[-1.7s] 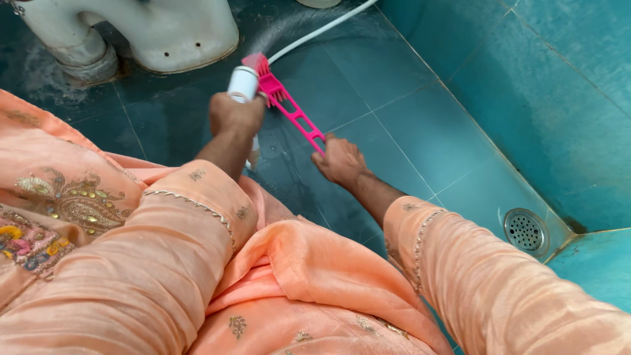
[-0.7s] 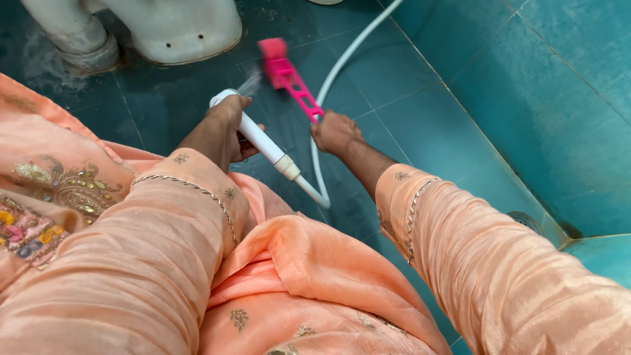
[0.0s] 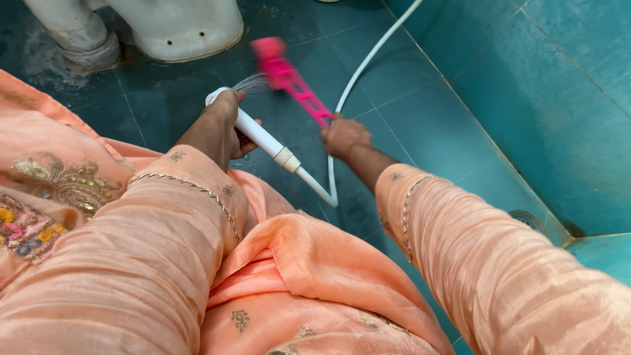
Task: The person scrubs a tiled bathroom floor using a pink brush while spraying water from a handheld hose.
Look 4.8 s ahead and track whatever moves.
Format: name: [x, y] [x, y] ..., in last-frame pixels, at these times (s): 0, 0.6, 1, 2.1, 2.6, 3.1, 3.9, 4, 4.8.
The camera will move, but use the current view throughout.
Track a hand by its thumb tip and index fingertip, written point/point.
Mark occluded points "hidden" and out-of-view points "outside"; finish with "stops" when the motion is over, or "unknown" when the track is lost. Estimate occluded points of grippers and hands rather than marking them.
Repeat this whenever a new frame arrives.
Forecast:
pink scrubbing brush: [295, 86] [259, 109] [346, 89] [320, 95] [313, 94] [273, 110] [288, 106] [264, 129] [281, 117]
white handheld sprayer with hose: [251, 129] [250, 128] [250, 127] [240, 137] [246, 128] stops
left hand: [239, 94]/[240, 114] [238, 93]/[239, 111] [241, 93]/[239, 112] [218, 107]/[224, 126] [238, 96]/[231, 111] [244, 97]/[237, 108] [242, 91]/[238, 105] stops
right hand: [324, 130]/[337, 120] [310, 152]/[317, 129] [363, 133]/[375, 126] [345, 142]/[357, 131] [349, 138]/[357, 128] [313, 164]/[321, 146] [320, 158]/[328, 144] [303, 167]/[309, 151] [318, 168]/[326, 153]

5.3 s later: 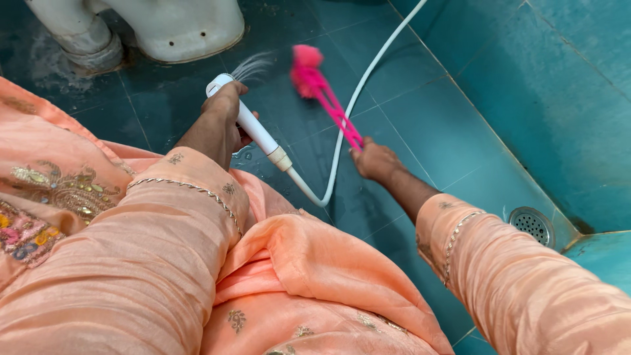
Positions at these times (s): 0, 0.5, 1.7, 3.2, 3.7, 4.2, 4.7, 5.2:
pink scrubbing brush: [327, 99] [267, 130] [292, 118] [331, 115] [425, 145] [387, 162] [421, 170] [378, 162]
white handheld sprayer with hose: [249, 123] [250, 121] [251, 124] [252, 126] [277, 121] [270, 113] [273, 111] [283, 128]
left hand: [244, 88]/[236, 104] [246, 89]/[238, 104] [248, 90]/[241, 101] [249, 97]/[239, 110] [298, 106]/[286, 110] [287, 112]/[271, 104] [285, 120]/[272, 107] [301, 143]/[283, 136]
right hand: [349, 147]/[362, 141] [308, 175]/[314, 161] [333, 174]/[346, 168] [356, 173]/[374, 172] [414, 203]/[433, 207] [382, 232]/[399, 227] [429, 234]/[448, 242] [388, 228]/[405, 232]

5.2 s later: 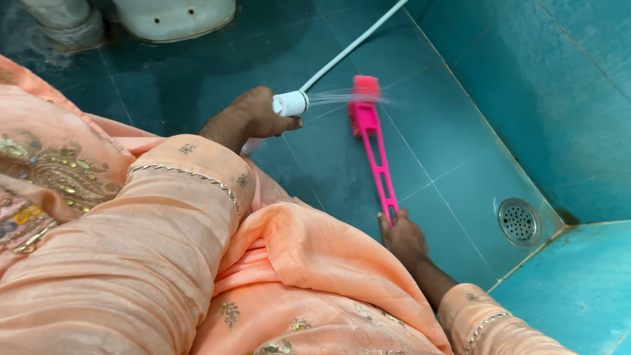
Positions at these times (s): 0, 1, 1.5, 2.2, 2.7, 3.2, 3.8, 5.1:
pink scrubbing brush: [375, 148] [329, 167] [445, 159] [374, 148] [418, 137] [468, 169] [359, 109] [445, 161]
white handheld sprayer with hose: [279, 110] [281, 119] [255, 126] [286, 137] [288, 135] [285, 135] [288, 134] [283, 126]
left hand: [298, 127]/[279, 119] [280, 137]/[274, 120] [272, 138]/[270, 128] [287, 155]/[279, 137] [287, 153]/[281, 133] [286, 152]/[280, 133] [287, 151]/[283, 135] [287, 142]/[281, 128]
right hand: [384, 214]/[401, 219] [377, 221]/[394, 215] [426, 200]/[441, 213] [407, 207]/[423, 206] [390, 164]/[407, 176] [432, 189]/[444, 208] [363, 152]/[382, 159] [433, 211]/[451, 221]

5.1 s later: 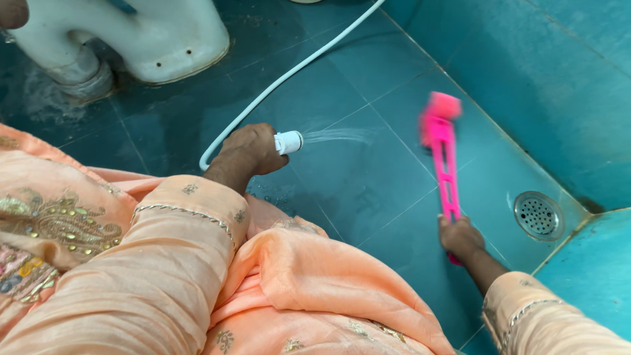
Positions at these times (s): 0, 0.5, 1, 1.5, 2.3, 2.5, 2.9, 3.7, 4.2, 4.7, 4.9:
pink scrubbing brush: [445, 163] [430, 145] [462, 165] [462, 184] [460, 166] [414, 163] [425, 155] [365, 160] [363, 161] [413, 161] [428, 166]
right hand: [438, 214]/[458, 222] [444, 200]/[463, 206] [458, 216]/[477, 223] [450, 240]/[470, 249] [439, 213]/[462, 221] [414, 218]/[433, 223] [407, 207]/[431, 212] [395, 223]/[413, 221] [378, 221]/[394, 220] [408, 217]/[426, 225] [408, 219]/[426, 228]

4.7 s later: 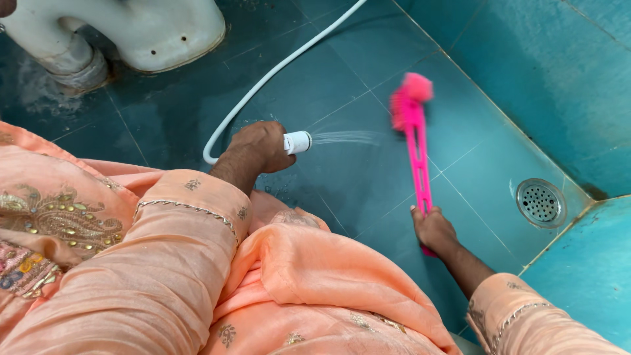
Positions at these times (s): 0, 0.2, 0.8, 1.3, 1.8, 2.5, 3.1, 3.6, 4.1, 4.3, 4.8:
pink scrubbing brush: [417, 150] [432, 155] [404, 160] [344, 154] [437, 146] [332, 175] [386, 158] [318, 178] [420, 150] [368, 154] [368, 148]
right hand: [412, 208]/[430, 215] [413, 210]/[431, 218] [424, 232]/[443, 233] [366, 226]/[381, 221] [428, 197]/[452, 203] [384, 230]/[399, 223] [395, 224]/[414, 222] [369, 229]/[385, 220] [408, 203]/[429, 209] [379, 221]/[396, 220] [395, 210]/[415, 207]

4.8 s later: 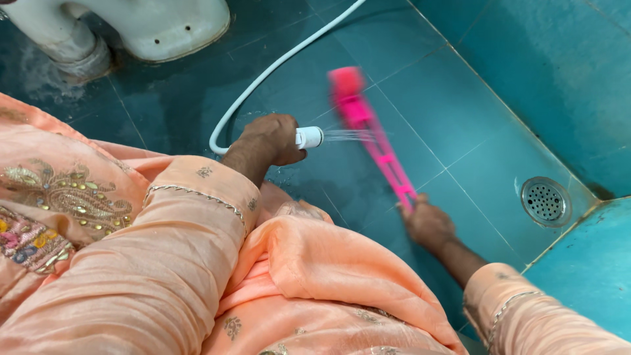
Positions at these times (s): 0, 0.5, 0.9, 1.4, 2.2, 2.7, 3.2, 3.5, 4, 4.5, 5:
pink scrubbing brush: [375, 143] [465, 160] [344, 131] [509, 170] [448, 136] [395, 129] [436, 136] [440, 152] [388, 164] [385, 170] [447, 164]
white handheld sprayer with hose: [296, 139] [300, 143] [294, 143] [316, 125] [318, 118] [319, 120] [309, 122] [310, 122] [273, 133] [281, 133] [300, 130]
left hand: [299, 159]/[292, 142] [301, 160]/[294, 143] [301, 156]/[297, 138] [324, 131]/[318, 126] [326, 126]/[322, 116] [325, 129]/[320, 121] [314, 134]/[310, 121] [315, 134]/[309, 123] [285, 147]/[288, 141] [294, 147]/[293, 142] [308, 140]/[304, 131]
right hand: [402, 206]/[421, 204] [430, 195]/[441, 211] [374, 189]/[388, 198] [477, 187]/[462, 200] [444, 171]/[451, 192] [409, 178]/[423, 186] [444, 182]/[455, 197] [431, 198]/[443, 209] [427, 225]/[445, 224] [407, 242]/[425, 240] [463, 226]/[481, 234]

